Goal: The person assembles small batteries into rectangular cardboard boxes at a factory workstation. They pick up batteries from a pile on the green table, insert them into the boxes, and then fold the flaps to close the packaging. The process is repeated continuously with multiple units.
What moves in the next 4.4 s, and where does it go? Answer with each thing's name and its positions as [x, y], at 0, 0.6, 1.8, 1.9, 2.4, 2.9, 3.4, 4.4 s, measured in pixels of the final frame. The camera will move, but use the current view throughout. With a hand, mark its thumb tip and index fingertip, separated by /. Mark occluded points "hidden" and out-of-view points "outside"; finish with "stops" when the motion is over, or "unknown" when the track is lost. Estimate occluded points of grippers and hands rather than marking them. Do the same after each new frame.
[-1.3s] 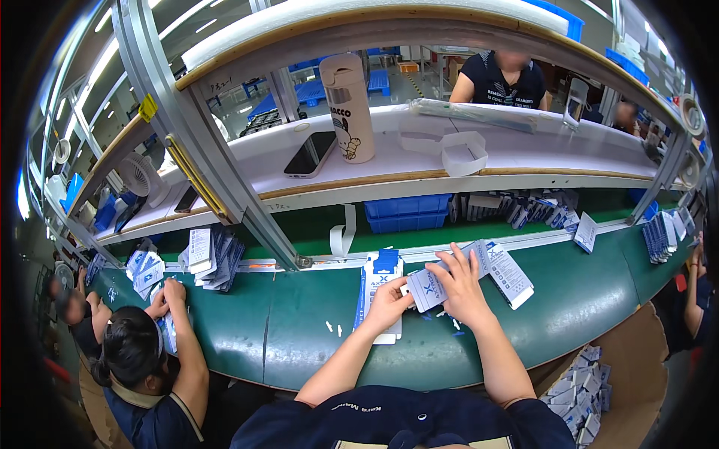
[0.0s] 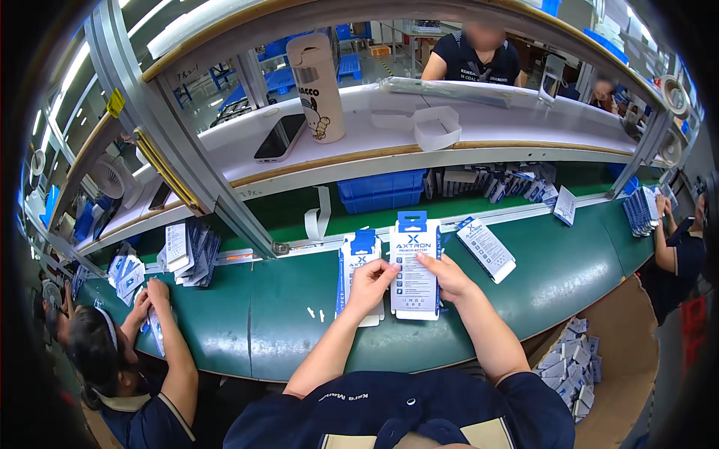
blue and white Axtron cardboard box: [415, 269] [384, 253] [405, 287] [405, 287] [400, 298] [397, 301] [402, 308] [393, 311]
left hand: [396, 266]/[395, 277] [367, 252]/[376, 265] [391, 263]/[386, 248] [392, 264]/[387, 249] [396, 268]/[391, 262] [393, 267]/[388, 265] [398, 270]/[396, 273] [396, 273]/[393, 279]
right hand: [417, 254]/[405, 254] [398, 281]/[414, 296] [412, 255]/[419, 232] [411, 257]/[414, 235] [406, 266]/[401, 245] [406, 266]/[405, 257] [403, 272]/[403, 268] [401, 276]/[402, 282]

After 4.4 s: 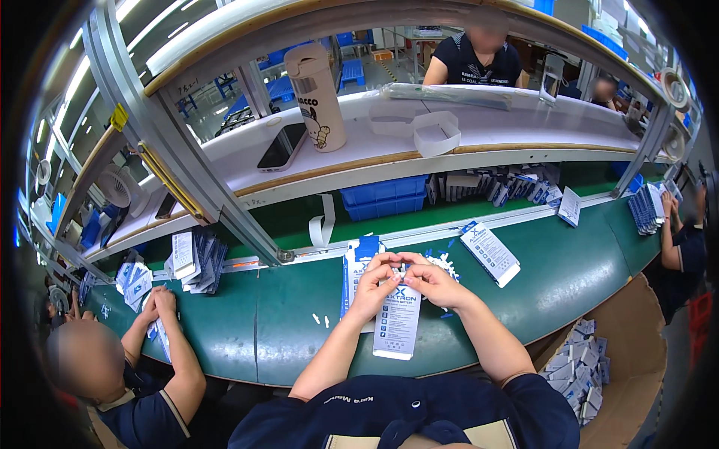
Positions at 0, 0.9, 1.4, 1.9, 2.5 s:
blue and white Axtron cardboard box: [398, 317] [400, 300] [403, 304] [401, 309] [402, 311]
left hand: [400, 279]/[397, 285] [382, 263]/[377, 265] [383, 264]/[382, 262] [382, 266]/[382, 268] [389, 268]/[381, 278]
right hand: [405, 282]/[406, 288] [402, 270]/[407, 257] [414, 257]/[408, 259] [417, 264]/[412, 262] [411, 263]/[417, 273]

